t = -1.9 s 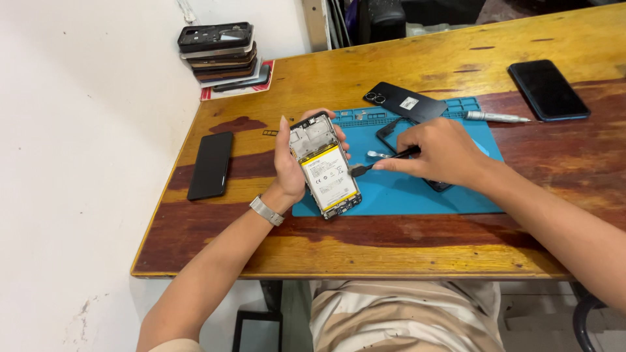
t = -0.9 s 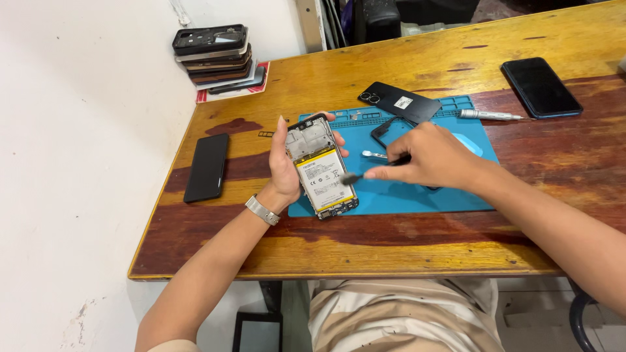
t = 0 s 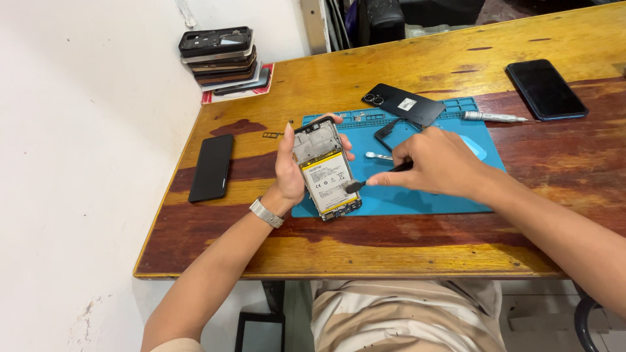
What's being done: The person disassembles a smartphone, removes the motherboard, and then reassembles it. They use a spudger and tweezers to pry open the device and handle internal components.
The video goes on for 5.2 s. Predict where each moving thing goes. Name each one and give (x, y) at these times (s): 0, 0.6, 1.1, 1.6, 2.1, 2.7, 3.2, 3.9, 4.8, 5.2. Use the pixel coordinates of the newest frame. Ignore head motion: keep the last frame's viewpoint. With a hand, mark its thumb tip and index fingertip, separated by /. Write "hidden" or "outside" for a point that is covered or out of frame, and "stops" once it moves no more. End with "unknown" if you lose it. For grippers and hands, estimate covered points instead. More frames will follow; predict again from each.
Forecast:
opened phone chassis with battery: (327, 169) (326, 170) (322, 171) (330, 176) (332, 176) (331, 174) (331, 169) (271, 136) (324, 170) (352, 177)
black cleaning brush: (393, 173) (386, 176) (376, 165) (331, 170) (322, 183) (393, 184) (461, 113) (459, 151) stops
phone motherboard: hidden hidden hidden hidden hidden hidden hidden (327, 151) (372, 129) (404, 118)
left hand: (284, 125)/(339, 122) (285, 123)/(341, 122) (267, 127)/(338, 124) (295, 133)/(337, 122) (296, 133)/(332, 121) (286, 125)/(334, 121) (289, 118)/(344, 118) (210, 109)/(263, 90) (274, 113)/(347, 122) (327, 120)/(366, 125)
right hand: (372, 189)/(405, 176) (374, 191)/(404, 178) (372, 178)/(406, 169) (369, 174)/(375, 167) (367, 187)/(375, 174) (387, 204)/(398, 189) (454, 111)/(470, 116) (369, 177)/(379, 159) (381, 147)/(383, 116) (409, 135)/(416, 105)

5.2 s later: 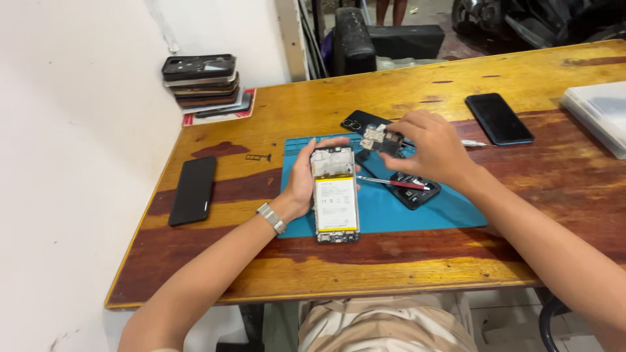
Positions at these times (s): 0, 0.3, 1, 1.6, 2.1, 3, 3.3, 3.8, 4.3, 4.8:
opened phone chassis with battery: (335, 195) (335, 203) (331, 225) (334, 225) (350, 209) stops
black cleaning brush: (432, 171) (432, 171) (432, 171) hidden hidden (421, 151) (395, 132) (362, 166) (391, 135) (370, 158)
phone motherboard: (381, 141) (381, 150) (371, 159) (377, 154) (377, 149) (349, 162) (345, 160) (341, 154) stops
left hand: (311, 141)/(347, 146) (322, 154)/(328, 165) (320, 165)/(319, 171) (315, 260)/(342, 202) (366, 236)/(331, 186) (334, 158)/(337, 164) (327, 153)/(335, 161) (320, 146)/(327, 158) (319, 146)/(324, 152) (323, 148)/(328, 155)
right hand: (386, 156)/(392, 129) (387, 162)/(386, 146) (378, 176)/(378, 148) (382, 171)/(384, 143) (382, 166)/(385, 139) (421, 153)/(424, 147) (398, 133)/(399, 125) (365, 170)/(368, 162) (392, 136)/(401, 133) (372, 162)/(379, 155)

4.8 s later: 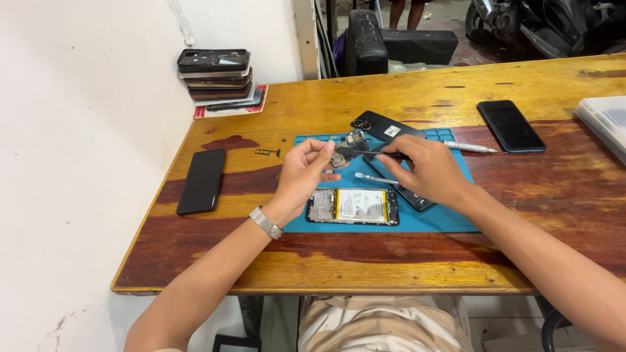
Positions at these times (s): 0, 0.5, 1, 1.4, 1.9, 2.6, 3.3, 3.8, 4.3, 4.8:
black cleaning brush: (380, 154) (399, 139) (396, 158) (399, 165) stops
phone motherboard: (348, 150) (345, 148) (347, 150) (357, 159) (355, 164) (332, 175) (312, 192) (318, 202) (312, 201) (311, 199)
left hand: (331, 145)/(335, 152) (328, 143)/(332, 151) (332, 147)/(334, 153) (341, 151)/(342, 157) (342, 151)/(353, 146) (336, 164)/(333, 157) (312, 187)/(315, 177) (313, 195)/(314, 185) (307, 194)/(308, 185) (310, 192)/(310, 182)
right hand: (380, 160)/(386, 154) (401, 142)/(406, 139) (391, 160)/(401, 148) (375, 162)/(374, 162) (367, 185)/(373, 181) (362, 200)/(362, 187) (347, 214)/(344, 195) (345, 210)/(334, 187) (330, 196)/(335, 188) (331, 193)/(332, 188)

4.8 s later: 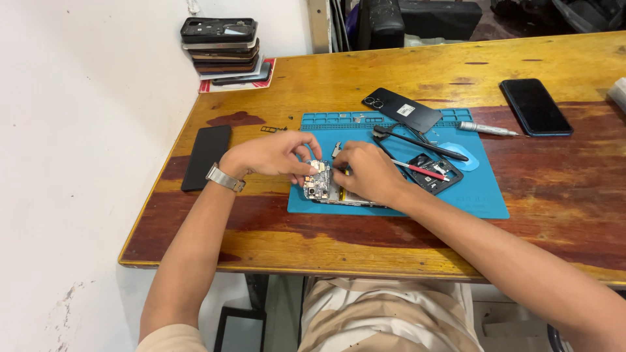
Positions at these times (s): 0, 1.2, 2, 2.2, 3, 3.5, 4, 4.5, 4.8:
phone motherboard: (317, 181) (322, 165) (326, 154) (324, 149) (330, 158) (330, 157) (331, 161) stops
left hand: (317, 173)/(316, 163) (326, 161)/(331, 153) (328, 147)/(330, 141) (328, 141)/(328, 134) (337, 148)/(335, 142) (336, 146)/(337, 142) (337, 150)/(336, 145) stops
right hand: (337, 175)/(339, 170) (345, 153)/(343, 147) (346, 147)/(348, 148) stops

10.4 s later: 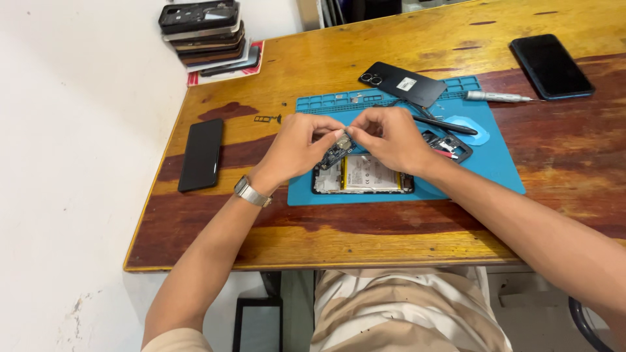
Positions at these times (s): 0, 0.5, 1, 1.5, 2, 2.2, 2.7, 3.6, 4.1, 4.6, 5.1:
phone motherboard: (336, 152) (339, 149) (338, 151) (338, 151) (338, 151) (338, 152) (338, 150) (338, 150) (326, 156) (321, 165) (324, 169)
left hand: (342, 134)/(344, 130) (342, 134)/(344, 131) (343, 134)/(344, 132) (342, 133)/(343, 132) (342, 135)/(343, 134) (343, 135)/(344, 133) (343, 133)/(345, 133) (344, 133)/(345, 131) (322, 138)/(328, 129) (319, 146)/(324, 142) (321, 150)/(324, 144)
right hand: (349, 131)/(352, 134) (351, 131)/(355, 134) (351, 134)/(354, 136) (352, 136)/(353, 137) (351, 137)/(353, 137) (351, 137)/(352, 138) (351, 135)/(353, 137) (354, 135)/(351, 135) (357, 145)/(352, 141) (350, 167)/(346, 150) (342, 202)/(340, 175)

